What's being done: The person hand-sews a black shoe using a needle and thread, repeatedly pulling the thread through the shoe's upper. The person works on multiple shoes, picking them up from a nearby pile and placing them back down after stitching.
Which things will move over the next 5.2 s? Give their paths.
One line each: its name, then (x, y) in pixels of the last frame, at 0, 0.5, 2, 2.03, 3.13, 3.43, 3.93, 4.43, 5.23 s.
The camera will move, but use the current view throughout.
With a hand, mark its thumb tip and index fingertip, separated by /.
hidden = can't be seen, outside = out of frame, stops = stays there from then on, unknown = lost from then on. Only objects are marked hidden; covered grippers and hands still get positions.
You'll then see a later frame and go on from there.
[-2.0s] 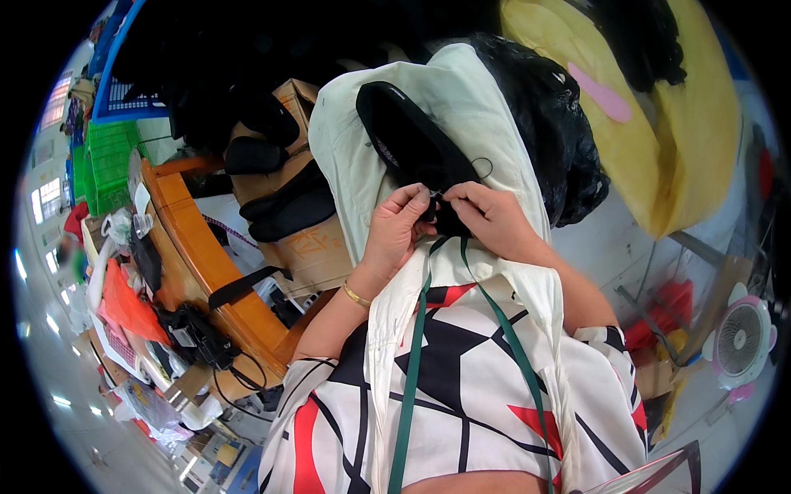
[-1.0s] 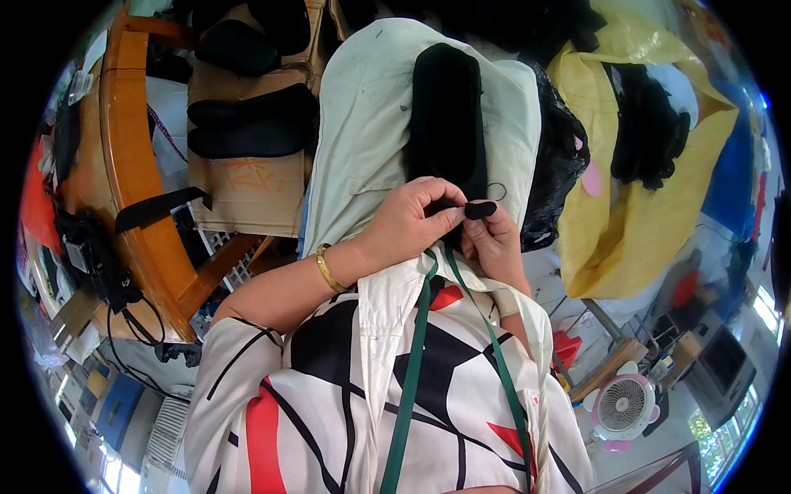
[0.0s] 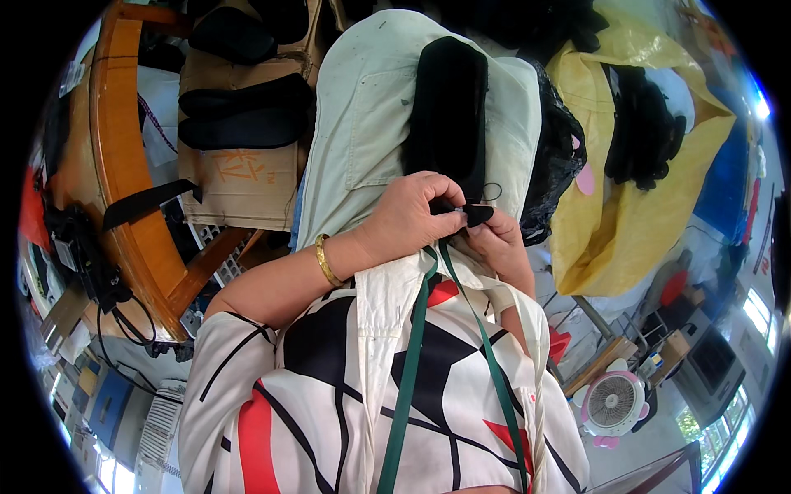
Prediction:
black fabric shoe with bow: (447, 130) (444, 127) (448, 138) (445, 137) (442, 139) (441, 139) (440, 140) (437, 138) (442, 146)
sewing needle with black thread: (481, 203) (486, 195) hidden hidden (438, 195) (422, 197) (419, 197) (402, 187) (490, 166)
left hand: (461, 218)/(457, 206) (453, 218)/(451, 209) (421, 210)/(425, 198) (422, 209)/(424, 198) (398, 216)/(413, 207) (395, 214)/(414, 209) (398, 215)/(411, 208) (393, 218)/(411, 206) (407, 208)/(419, 201)
right hand: (469, 224)/(462, 218) (456, 219)/(458, 198) (435, 217)/(437, 214) (440, 218)/(442, 216) (455, 208)/(449, 202) (438, 209)/(435, 200) (434, 205)/(430, 196) (421, 186)/(426, 179) (504, 159)/(492, 166)

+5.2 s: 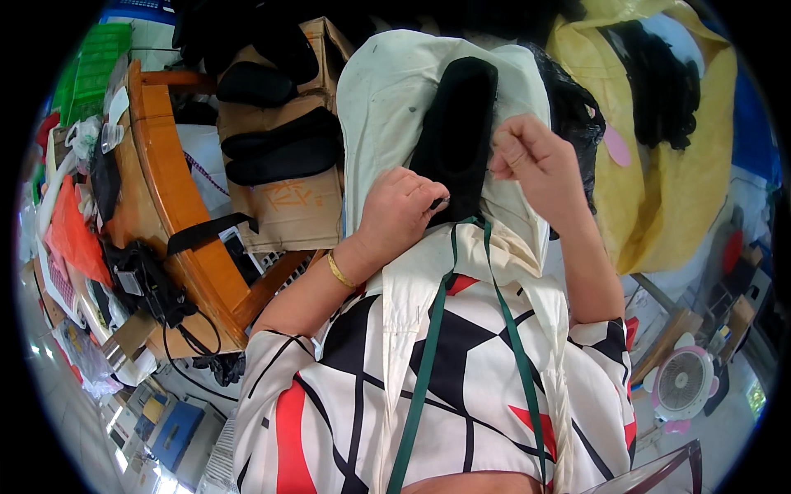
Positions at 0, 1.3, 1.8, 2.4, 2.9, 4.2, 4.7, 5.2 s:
black fabric shoe with bow: (454, 140) (454, 136) (456, 136) (453, 130) (457, 126) (423, 171) (450, 136) (444, 104)
sewing needle with black thread: (493, 143) (447, 194) hidden hidden hidden (432, 46) (571, 39) (660, 110)
left hand: (437, 202)/(444, 193) (433, 204)/(432, 192) (430, 206)/(431, 199) (432, 202)/(432, 188) (431, 207)/(436, 193) (436, 202)/(436, 198) (436, 210)/(404, 196) (380, 161)/(356, 144)
right hand: (503, 133)/(497, 144) (469, 208)/(457, 195) (465, 216)/(462, 207) (450, 199)/(459, 192) (443, 182)/(446, 176) (447, 26)/(426, 54) (596, 37)/(565, 21) (684, 94)/(671, 109)

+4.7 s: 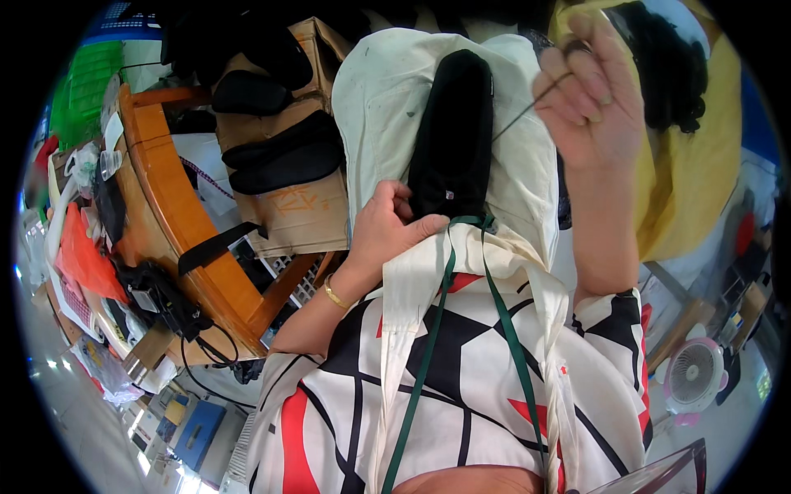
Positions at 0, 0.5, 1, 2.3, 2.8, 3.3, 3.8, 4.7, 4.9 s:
black fabric shoe with bow: (452, 136) (442, 109) (412, 149) (411, 151) (411, 148) (414, 153) stops
sewing needle with black thread: (576, 37) (675, 123) (601, 105) (414, 97) (456, 76) (451, 110) (459, 246) (504, 160) (517, 206)
left hand: (441, 214)/(408, 200) (379, 172)/(354, 156) (369, 68)/(354, 60) (393, 128)/(384, 129) (398, 125)/(384, 108) (400, 129)/(385, 117) (415, 124)/(379, 107) (391, 122)/(379, 115) (394, 125)/(377, 115)
right hand: (604, 33)/(568, 18) (702, 105)/(687, 125) (606, 106)/(601, 105) (409, 133)/(425, 124) (454, 77)/(465, 87) (456, 106)/(450, 142) (463, 256)/(452, 242) (507, 161)/(501, 162) (523, 209)/(518, 210)

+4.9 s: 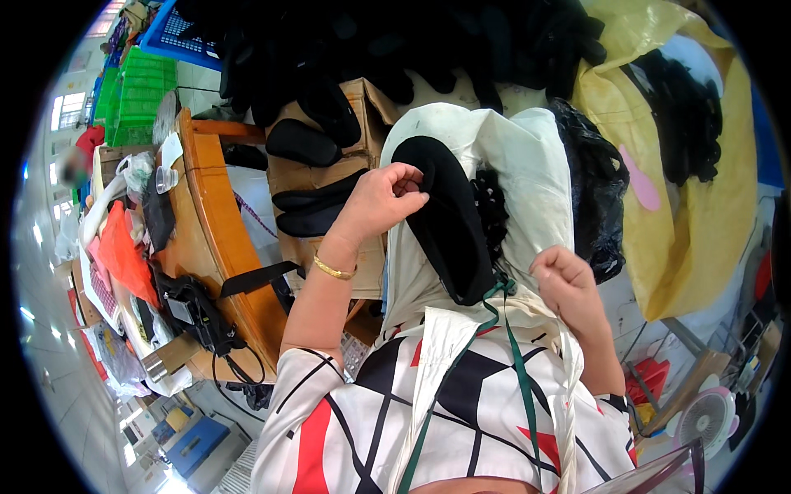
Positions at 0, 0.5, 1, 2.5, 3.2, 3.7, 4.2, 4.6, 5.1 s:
sewing needle with black thread: (531, 270) (453, 203) (433, 192) (424, 183) (525, 147) (593, 127) (472, 160) (467, 131) (437, 165)
left hand: (431, 193)/(417, 182) (420, 178)/(406, 190) (421, 179)/(414, 191) (416, 174)/(416, 182) (424, 177)/(415, 191) (425, 180)/(411, 192) (401, 193)/(408, 178) (426, 198)/(417, 164) (426, 196)/(427, 171)
right hand: (536, 273)/(532, 274) (464, 224)/(465, 224) (447, 207)/(445, 204) (443, 196)/(442, 189) (433, 150)/(435, 158) (595, 120)/(590, 124) (471, 183)/(466, 174) (471, 137)/(474, 135) (454, 162)/(446, 181)

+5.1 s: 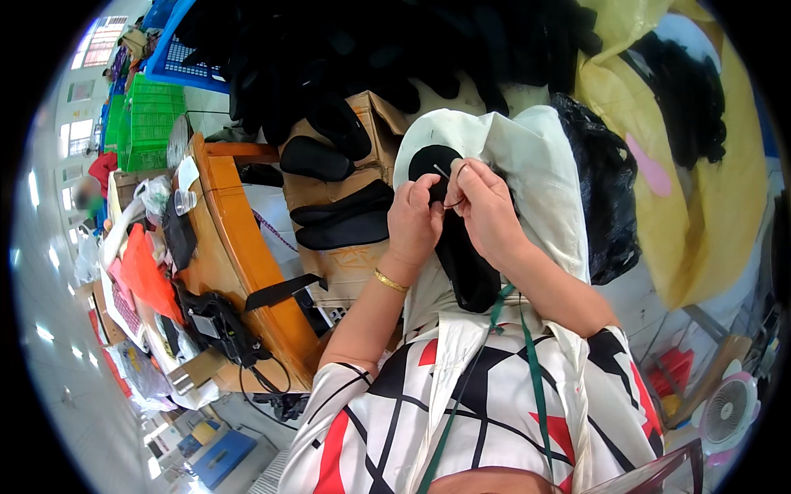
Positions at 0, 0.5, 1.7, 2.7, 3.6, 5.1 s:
black fabric shoe with bow: (460, 235) (455, 256) (464, 284) (473, 280) (478, 277) (481, 285)
sewing needle with black thread: (441, 172) (502, 187) (499, 232) (574, 216) (545, 395) (568, 208)
left hand: (437, 202)/(434, 178) (481, 201)/(483, 188) (490, 241)/(482, 246) (484, 238)/(482, 238) (504, 241)/(485, 235) (497, 253)/(493, 249)
right hand: (457, 167)/(451, 186) (505, 201)/(499, 225) (516, 242)/(513, 239) (579, 212)/(576, 216) (564, 413)/(561, 409) (575, 201)/(572, 206)

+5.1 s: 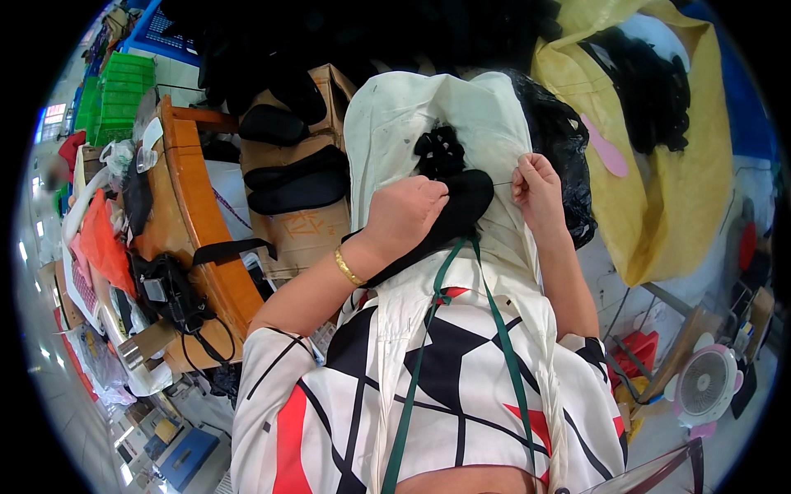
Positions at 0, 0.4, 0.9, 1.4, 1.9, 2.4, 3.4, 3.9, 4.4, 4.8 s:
sewing needle with black thread: (517, 168) (515, 145) (543, 119) (483, 145) (482, 146) (482, 146) (482, 146) (499, 176) (513, 197) (596, 187)
small metal thread snips: hidden hidden hidden hidden (497, 233) (465, 201) (460, 198) hidden hidden hidden
left hand: (442, 200)/(438, 196) (454, 193)/(448, 192) (453, 195)/(446, 194) (446, 179)/(441, 180) (449, 177)/(447, 179) (449, 186)/(448, 188) (451, 189)/(449, 190) (453, 197)/(453, 199) (441, 220)/(441, 221) (440, 223)/(431, 223)
right hand: (523, 156)/(520, 162) (518, 144)/(516, 149) (550, 129)/(545, 121) (484, 195)/(495, 189) (499, 243)/(496, 225) (468, 211)/(480, 204) (464, 205)/(479, 206) (492, 204)/(492, 193) (527, 202)/(522, 206) (612, 187)/(606, 181)

